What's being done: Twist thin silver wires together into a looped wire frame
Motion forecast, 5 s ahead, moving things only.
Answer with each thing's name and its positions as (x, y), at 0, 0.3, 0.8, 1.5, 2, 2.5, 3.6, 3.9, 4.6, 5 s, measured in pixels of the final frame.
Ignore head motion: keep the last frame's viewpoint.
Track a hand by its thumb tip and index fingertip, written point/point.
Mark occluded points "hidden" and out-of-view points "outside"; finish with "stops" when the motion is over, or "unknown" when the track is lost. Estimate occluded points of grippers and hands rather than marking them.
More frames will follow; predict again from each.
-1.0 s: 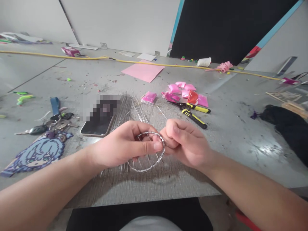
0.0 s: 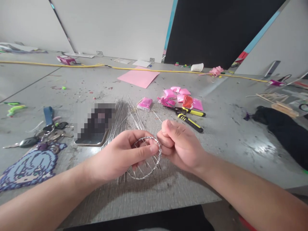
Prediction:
twisted silver wire loop: (143, 158) (145, 166) (146, 161) (146, 166) (145, 153) (147, 168) (144, 154) (147, 166) stops
left hand: (159, 147)/(157, 152) (161, 157)/(159, 161) (160, 153)/(154, 158) (161, 151)/(156, 159) (156, 136)/(152, 147) (159, 156)/(160, 159) (153, 154)/(152, 154) (158, 168)/(153, 168) (157, 178)/(154, 176) (154, 170)/(154, 173)
right hand: (167, 121)/(175, 143) (164, 128)/(173, 149) (161, 138)/(175, 148) (166, 127)/(172, 146) (170, 120)/(173, 138) (164, 119)/(174, 138) (156, 153)/(161, 164) (161, 166)/(164, 171) (163, 177)/(164, 179) (164, 172)/(169, 175)

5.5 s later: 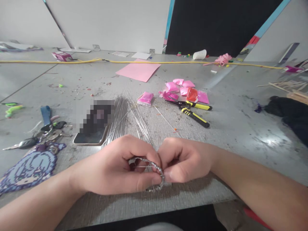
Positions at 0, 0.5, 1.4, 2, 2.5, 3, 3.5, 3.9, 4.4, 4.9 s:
twisted silver wire loop: (147, 173) (142, 164) (141, 161) (142, 160) (143, 172) (139, 145) (137, 135) (135, 132) (137, 138) (139, 139)
left hand: (158, 180)/(156, 180) (154, 158)/(149, 169) (154, 154)/(152, 161) (154, 155)/(148, 160) (160, 171)/(152, 171) (153, 144)/(147, 151) (151, 131)/(149, 137) (147, 127)/(145, 131) (149, 132)/(148, 137) (150, 133)/(146, 140)
right hand: (165, 182)/(173, 184) (162, 168)/(179, 170) (159, 162)/(170, 165) (159, 159)/(177, 161) (161, 176)/(173, 174) (159, 146)/(176, 150) (159, 131)/(164, 138) (179, 111)/(173, 119) (164, 121)/(158, 131) (158, 123)/(158, 127)

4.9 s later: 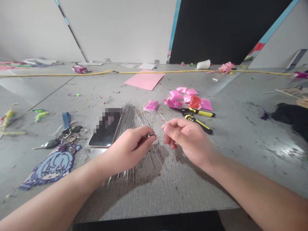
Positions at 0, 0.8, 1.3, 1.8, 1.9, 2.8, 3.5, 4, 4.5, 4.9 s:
twisted silver wire loop: (145, 142) (150, 156) (149, 152) stops
left hand: (155, 137)/(151, 144) (161, 140)/(158, 152) (162, 139)/(160, 146) (161, 140)/(160, 147) (161, 141)/(158, 149) (161, 144)/(154, 152) stops
right hand: (163, 129)/(162, 132) (158, 136)/(163, 131) (161, 135)/(162, 139) (162, 134)/(162, 138) (162, 134)/(163, 138) (164, 134)/(163, 138) (168, 134)/(164, 139) (167, 135)/(165, 141) (165, 136)/(165, 141) (165, 136)/(165, 141)

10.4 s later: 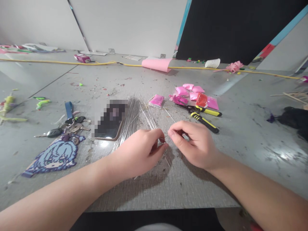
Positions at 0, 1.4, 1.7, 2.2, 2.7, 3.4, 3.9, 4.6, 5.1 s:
twisted silver wire loop: (155, 150) (156, 150) (156, 150) (155, 150) (155, 150) (155, 152) (155, 152) (155, 152) (152, 156)
left hand: (165, 146)/(160, 147) (164, 148)/(157, 149) (164, 148)/(156, 150) (164, 149)/(156, 151) stops
right hand: (170, 133)/(170, 138) (169, 135)/(170, 140) (168, 135)/(170, 140) (168, 136)/(170, 141) (168, 136)/(169, 141) (167, 137)/(169, 142) (168, 138)/(168, 141) (167, 138)/(168, 142) (165, 140)/(167, 144)

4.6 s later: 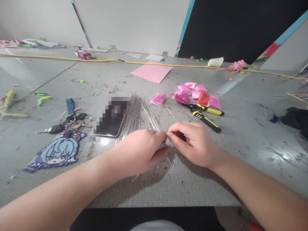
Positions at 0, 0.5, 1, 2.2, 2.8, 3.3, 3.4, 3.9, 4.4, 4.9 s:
twisted silver wire loop: (157, 150) (154, 154) (154, 154) (154, 154) (153, 155) stops
right hand: (169, 136)/(171, 140) (167, 138)/(169, 142) (169, 139)/(170, 143) (168, 138)/(170, 143) (168, 138)/(169, 143) (165, 140)/(166, 144) stops

